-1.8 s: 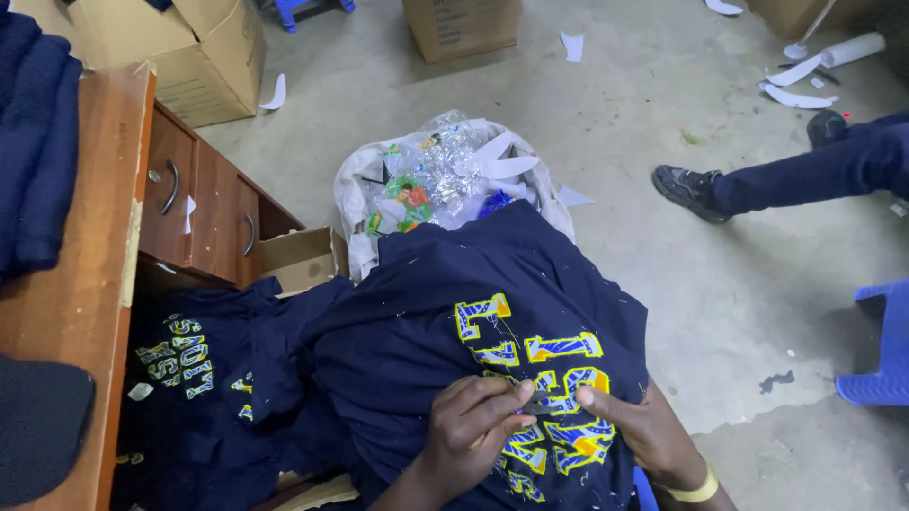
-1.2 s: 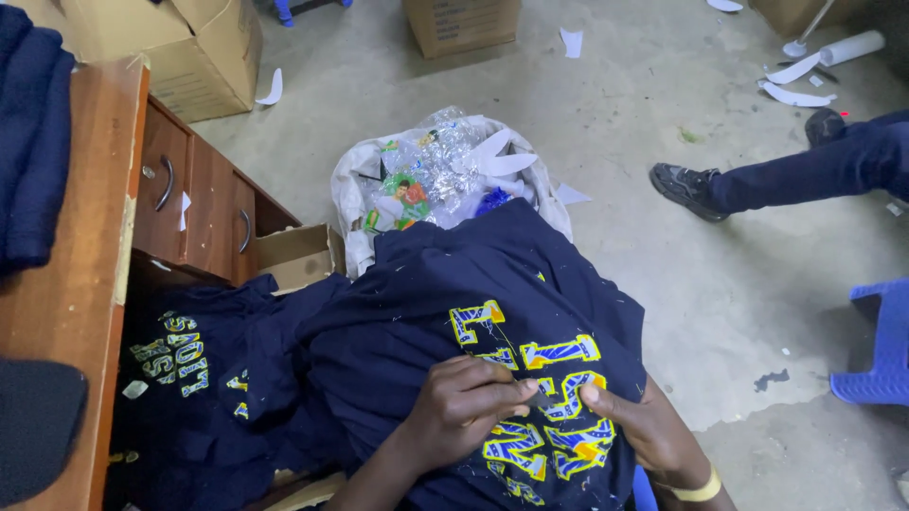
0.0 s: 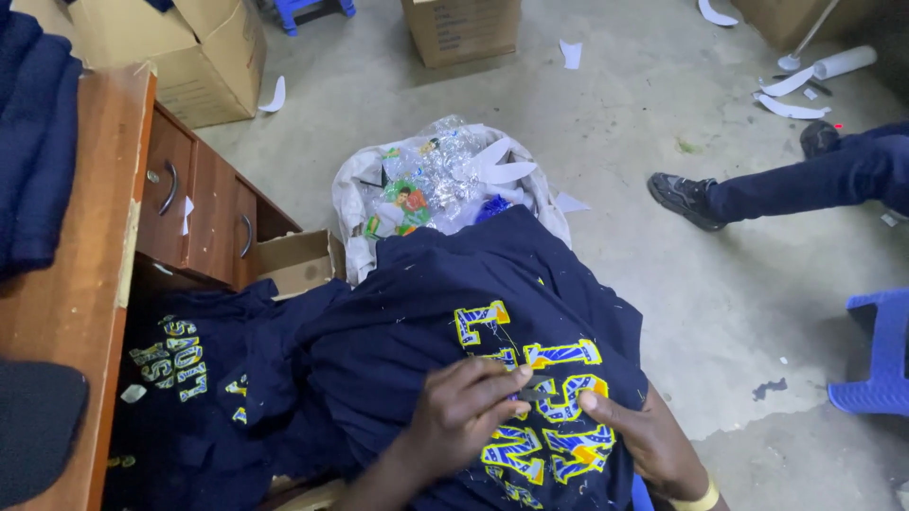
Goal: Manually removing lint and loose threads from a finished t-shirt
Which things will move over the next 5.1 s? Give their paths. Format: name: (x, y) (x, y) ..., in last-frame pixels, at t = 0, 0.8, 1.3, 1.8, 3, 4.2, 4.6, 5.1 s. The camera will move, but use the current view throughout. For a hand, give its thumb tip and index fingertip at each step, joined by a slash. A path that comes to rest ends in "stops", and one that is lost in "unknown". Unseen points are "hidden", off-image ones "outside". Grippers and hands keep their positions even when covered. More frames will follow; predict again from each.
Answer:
purple-handled thread snips: (520, 393) (538, 426) (497, 422) (502, 441) (546, 420) (509, 419) (524, 413) (522, 415)
left hand: (529, 406)/(528, 381) (545, 436)/(536, 415) (523, 417)/(507, 387) (529, 438)/(517, 404) (556, 428)/(554, 405) (518, 428)/(518, 408) (525, 414)/(532, 400) (515, 427)/(531, 404)
right hand: (580, 393)/(560, 359) (577, 402)/(559, 366) (581, 457)/(564, 403) (616, 384)/(584, 365) (596, 418)/(588, 372) (549, 328)/(535, 304) (556, 349)/(542, 324) (551, 344)/(537, 321)

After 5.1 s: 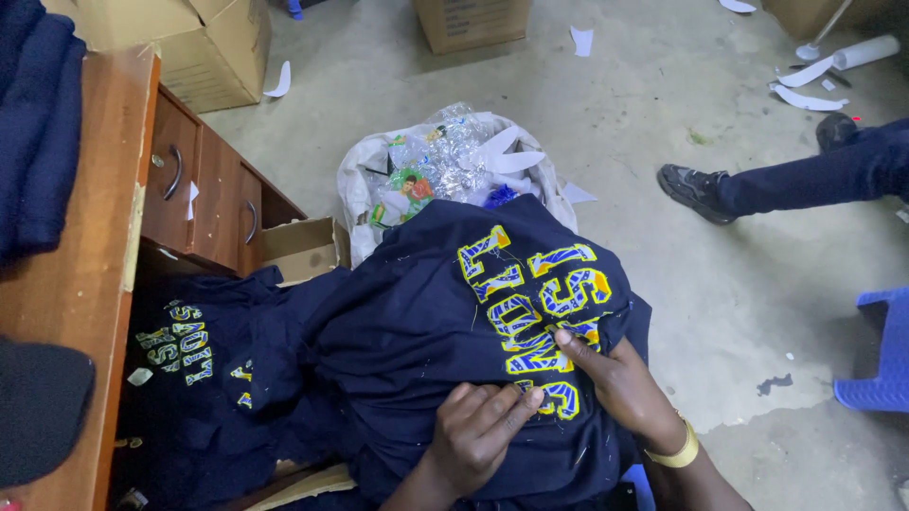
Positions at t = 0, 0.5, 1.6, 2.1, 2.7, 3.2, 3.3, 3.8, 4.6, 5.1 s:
navy t-shirt with yellow and blue ISK LIONS lettering: (480, 329) (483, 329) (483, 341) (488, 345) stops
purple-handled thread snips: (528, 403) (533, 407) (498, 401) (490, 408) (491, 409) (486, 409) stops
left hand: (521, 415)/(538, 393) (534, 412)/(545, 396) (501, 405)/(493, 381) (501, 412)/(497, 392) (503, 416)/(499, 392) (500, 413)/(501, 395) (500, 413)/(500, 395) (493, 413)/(501, 401) (487, 418)/(483, 395) (488, 414)/(485, 393)
right hand: (559, 333)/(545, 309) (559, 336)/(542, 308) (579, 372)/(552, 352) (587, 380)/(563, 359) (588, 386)/(567, 361) (587, 387)/(568, 366) (588, 388)/(569, 365) (588, 388)/(570, 364) (590, 392)/(574, 364) (589, 399)/(572, 368)

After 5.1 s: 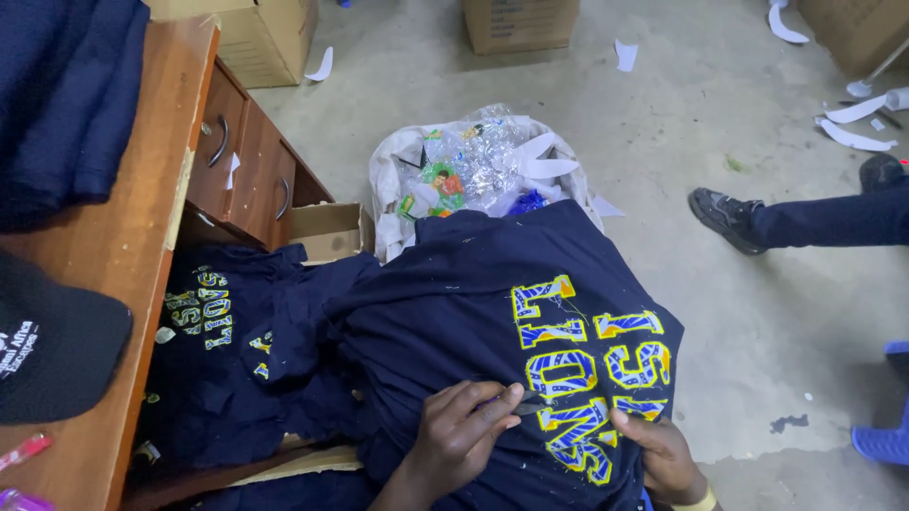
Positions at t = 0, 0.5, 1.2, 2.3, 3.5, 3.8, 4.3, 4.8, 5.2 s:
purple-handled thread snips: (514, 403) (516, 405) (515, 403) (512, 408) (545, 416) (553, 413) (553, 414) (540, 420) (542, 426)
left hand: (517, 411)/(519, 389) (522, 412)/(523, 392) (521, 409)/(528, 392) (520, 411)/(528, 397) (549, 426)/(557, 408) (554, 426)/(561, 406) (550, 422)/(558, 403) (524, 428)/(548, 409) (546, 440)/(549, 416)

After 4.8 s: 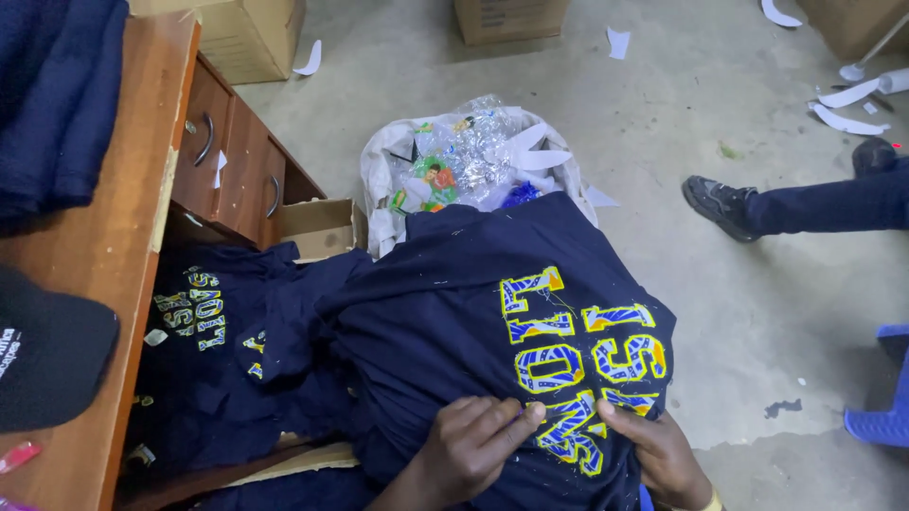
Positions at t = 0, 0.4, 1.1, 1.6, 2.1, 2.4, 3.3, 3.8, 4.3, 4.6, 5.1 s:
purple-handled thread snips: (530, 419) (532, 425) (511, 421) (513, 417) (498, 409) (500, 407) (509, 413) (513, 413) (487, 396) (479, 387) (517, 439)
left hand: (514, 427)/(538, 407) (537, 439)/(539, 414) (518, 428)/(515, 407) (510, 425)/(510, 403) (500, 413)/(503, 395) (499, 413)/(505, 397) (520, 419)/(507, 394) (517, 416)/(509, 397) (492, 401)/(504, 391) (479, 393)/(506, 390) (519, 441)/(506, 418)
right hand: (604, 400)/(586, 370) (604, 390)/(588, 363) (609, 388)/(587, 369) (616, 395)/(593, 370) (616, 404)/(596, 371) (615, 409)/(595, 370) (618, 427)/(589, 367) (619, 429)/(591, 367) (619, 422)/(575, 374) (625, 422)/(582, 380) (600, 406)/(577, 366)

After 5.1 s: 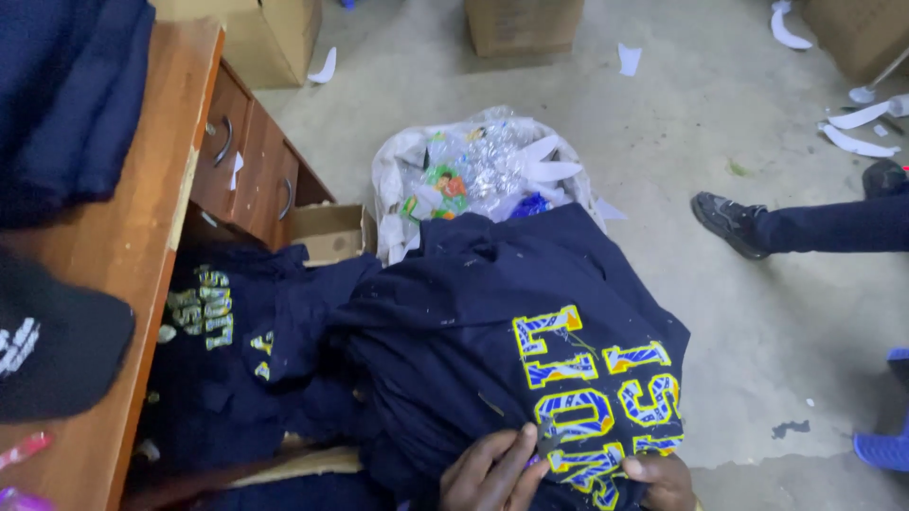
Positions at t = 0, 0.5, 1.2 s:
purple-handled thread snips: (538, 447) (527, 447) (518, 438)
left hand: (540, 449)/(528, 425) (532, 447)/(518, 428) (527, 446)/(511, 431)
right hand: (620, 419)/(595, 377) (620, 447)/(596, 408) (625, 453)/(597, 410)

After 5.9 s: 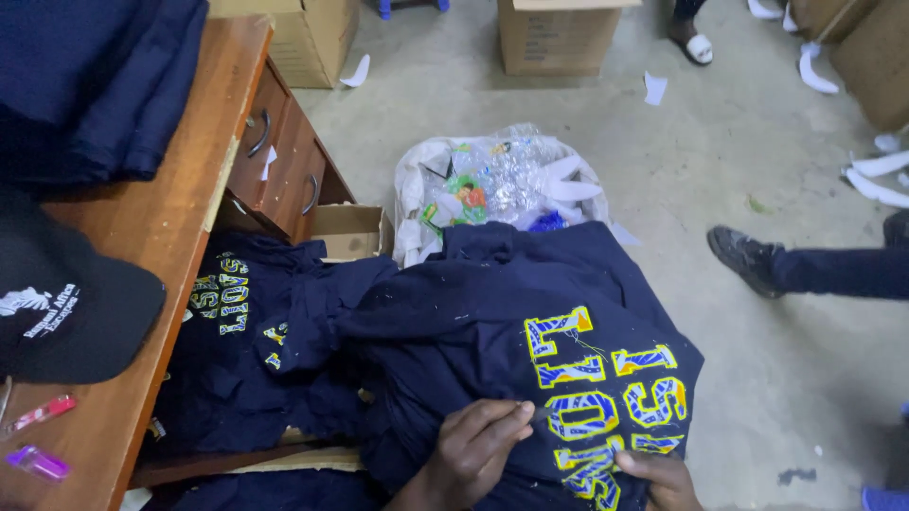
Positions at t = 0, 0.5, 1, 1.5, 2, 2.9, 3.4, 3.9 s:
purple-handled thread snips: (524, 419) (552, 428) (557, 390) (569, 400) (554, 381) (557, 386) (554, 386) (569, 381)
left hand: (528, 425)/(525, 404) (551, 439)/(557, 415) (556, 408)/(557, 381) (565, 407)/(566, 382) (554, 387)/(558, 368) (555, 394)/(555, 372) (556, 391)/(559, 378) (566, 392)/(570, 374)
right hand: (613, 443)/(609, 392) (646, 374)/(620, 350) (631, 373)/(579, 376) (619, 395)/(574, 385) (630, 400)/(585, 393) (642, 388)/(593, 382) (643, 392)/(600, 386) (640, 400)/(597, 385)

